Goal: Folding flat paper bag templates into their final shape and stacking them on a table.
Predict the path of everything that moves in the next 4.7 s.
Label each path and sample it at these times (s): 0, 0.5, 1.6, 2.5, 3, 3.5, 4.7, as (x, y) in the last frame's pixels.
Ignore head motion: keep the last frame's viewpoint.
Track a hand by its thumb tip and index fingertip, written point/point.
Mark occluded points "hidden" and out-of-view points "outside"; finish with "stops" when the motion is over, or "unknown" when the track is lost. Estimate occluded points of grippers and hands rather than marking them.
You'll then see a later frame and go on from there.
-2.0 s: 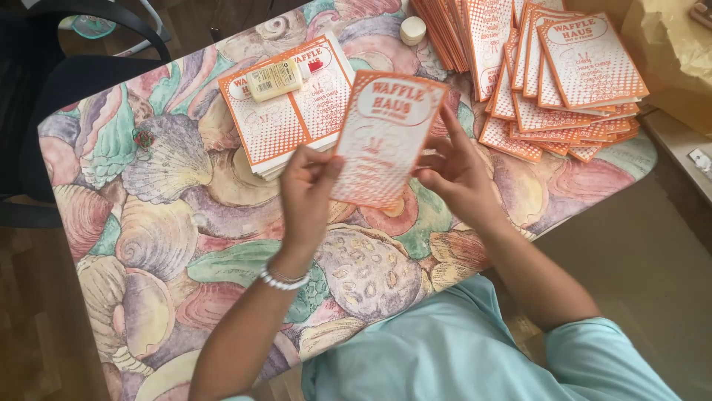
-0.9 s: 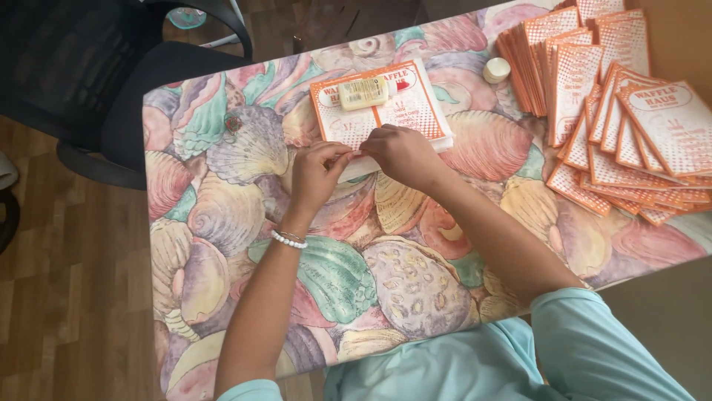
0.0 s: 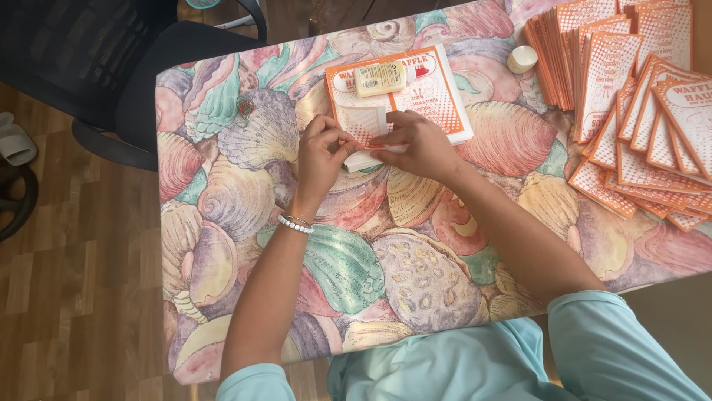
flat Waffle Haus paper bag template: (396, 102) (395, 105) (395, 105) (388, 102) (413, 47) (404, 46) (392, 158)
small glue bottle with red tip: (380, 78) (380, 78) (380, 78) (379, 77) (399, 120) (378, 83) (378, 83)
left hand: (368, 146)/(355, 146) (367, 145)/(339, 128) (357, 144)/(353, 122) (359, 129)/(355, 127) (359, 53)/(337, 73) (320, 55)/(321, 56) (317, 164)/(325, 163)
right hand: (380, 153)/(376, 143) (383, 137)/(382, 134) (380, 149)/(379, 142) (379, 93)/(374, 62) (418, 141)/(398, 101) (409, 84)/(453, 13) (432, 164)/(442, 148)

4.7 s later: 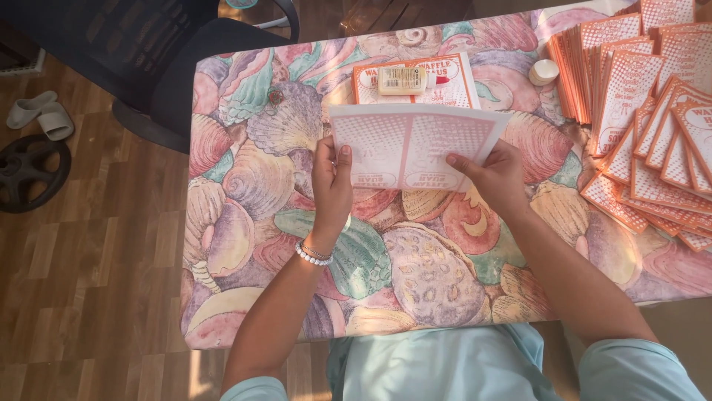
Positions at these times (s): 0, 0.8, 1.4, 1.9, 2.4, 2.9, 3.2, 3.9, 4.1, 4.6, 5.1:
flat Waffle Haus paper bag template: (409, 147) (415, 147) (416, 145) (414, 146) (417, 144) (407, 138) (410, 145) (433, 231) (435, 227) stops
left hand: (339, 147)/(346, 148) (349, 164)/(359, 161) (354, 154)/(364, 156) (349, 159)/(360, 158) (353, 159)/(362, 159) (352, 156)/(359, 161) (353, 159)/(359, 164) (374, 196)/(377, 181) (380, 186)/(385, 183) stops
right hand: (447, 159)/(458, 145) (454, 155)/(472, 130) (461, 152)/(489, 108) (459, 158)/(474, 139) (458, 159)/(470, 137) (396, 130)/(399, 96) (398, 116)/(411, 120) (412, 184)/(412, 182) (415, 182)/(412, 179) (417, 180)/(415, 174) (425, 178)/(424, 173)

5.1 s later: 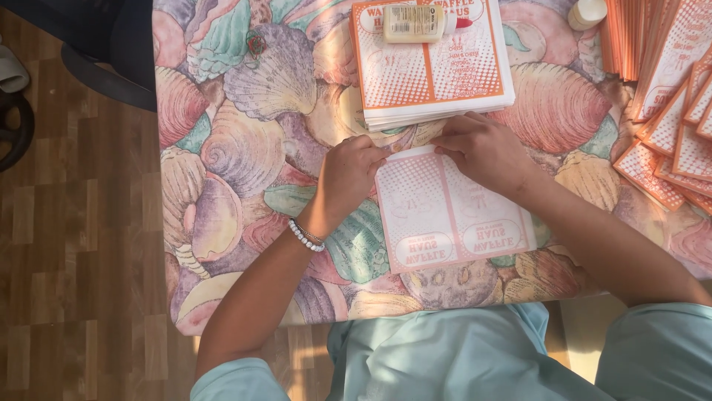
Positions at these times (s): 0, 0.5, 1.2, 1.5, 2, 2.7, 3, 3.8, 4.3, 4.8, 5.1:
flat Waffle Haus paper bag template: (449, 204) (445, 166) (431, 129) (430, 131) (434, 138) (465, 236) (456, 220) (451, 215) stops
left hand: (382, 158)/(386, 158) (380, 141)/(389, 149) (355, 146)/(364, 136) (351, 145)/(364, 140) (354, 146)/(363, 149) (380, 204)/(389, 193) (388, 177)/(387, 161) (386, 164)/(385, 166) (389, 164)/(386, 167) (385, 165)/(382, 169) (384, 167)/(394, 165)
right hand: (438, 148)/(436, 142) (466, 120)/(494, 68) (477, 139)/(493, 115) (474, 142)/(490, 123) (501, 137)/(587, 64) (460, 164)/(462, 164) (439, 162)/(432, 161) (438, 159)/(436, 159) (434, 160)/(433, 154) (443, 161)/(437, 160) (444, 165)/(435, 164)

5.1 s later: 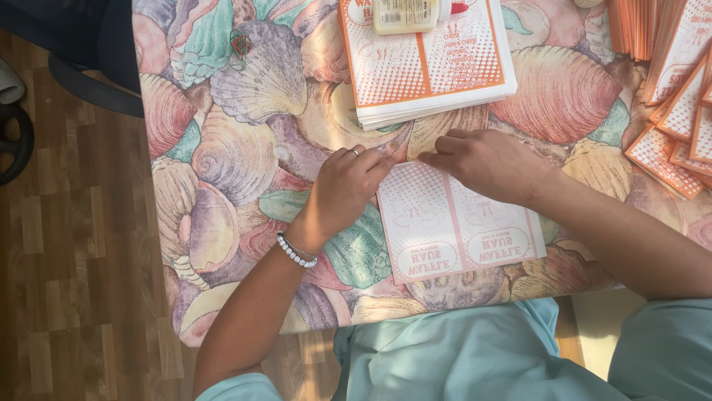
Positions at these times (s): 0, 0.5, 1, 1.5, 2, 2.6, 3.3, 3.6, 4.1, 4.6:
left hand: (380, 168)/(391, 165) (384, 176)/(396, 173) (390, 175)/(387, 180) (390, 177)/(387, 180) (367, 179)/(365, 181) (396, 193)/(406, 170) (405, 197)/(406, 169) (405, 198)/(410, 169) (403, 198)/(415, 166) (405, 196)/(424, 164)
right hand: (443, 163)/(434, 162) (444, 172)/(432, 166) (445, 175)/(430, 166) (447, 175)/(416, 166) (448, 175)/(413, 166) (443, 177)/(425, 170) (466, 168)/(458, 164) (482, 167)/(470, 165) (488, 163)/(478, 163) (486, 165)/(467, 161)

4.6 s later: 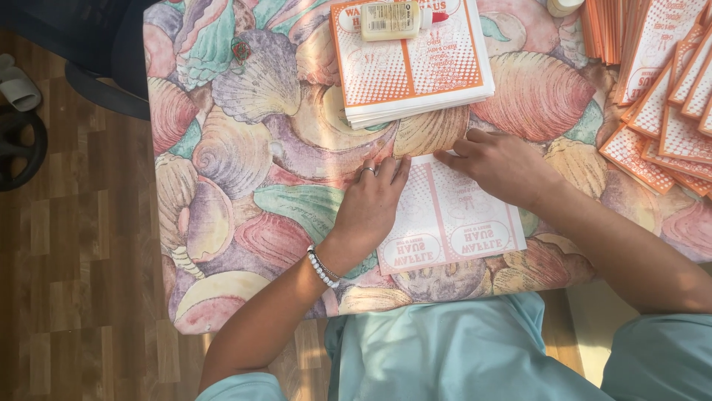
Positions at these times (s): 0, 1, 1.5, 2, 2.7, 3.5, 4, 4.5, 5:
left hand: (388, 189)/(405, 159) (397, 186)/(415, 159) (412, 177)/(417, 157) (413, 182)/(426, 156) (413, 185)/(429, 156) (415, 185)/(428, 154) (387, 188)/(400, 161) (372, 194)/(381, 166) (369, 192)/(383, 166)
right hand: (463, 160)/(446, 157) (460, 166)/(436, 156) (477, 159)/(466, 154) (475, 156)/(463, 155) (484, 155)/(465, 153) (504, 151)/(494, 149) (479, 161)/(468, 157) (420, 172)/(417, 174) (466, 162)/(461, 157)

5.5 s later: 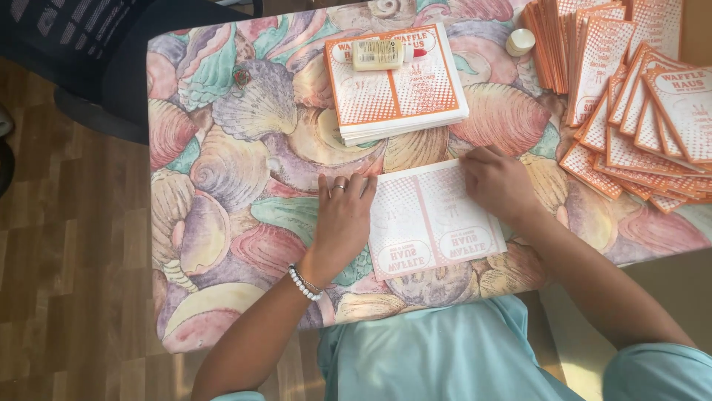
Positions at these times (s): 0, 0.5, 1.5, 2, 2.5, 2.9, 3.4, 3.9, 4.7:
flat Waffle Haus paper bag template: (428, 219) (426, 218) (426, 218) (426, 218) (427, 218) (427, 218) (468, 165) (440, 132) (426, 216)
left hand: (357, 204)/(372, 180) (356, 203)/(371, 180) (358, 204)/(377, 180) (355, 206)/(371, 181) (356, 205)/(372, 181) (427, 190)/(419, 156) (441, 155)/(436, 143) (388, 157)/(388, 147) (329, 175)/(340, 168)
right hand: (470, 168)/(469, 172) (425, 180)/(424, 184) (453, 182)/(448, 177) (460, 173)/(459, 173) (424, 180)/(421, 183) (468, 166)/(459, 166) (544, 111)/(520, 111) (522, 120)/(531, 81) (375, 148)/(371, 144)

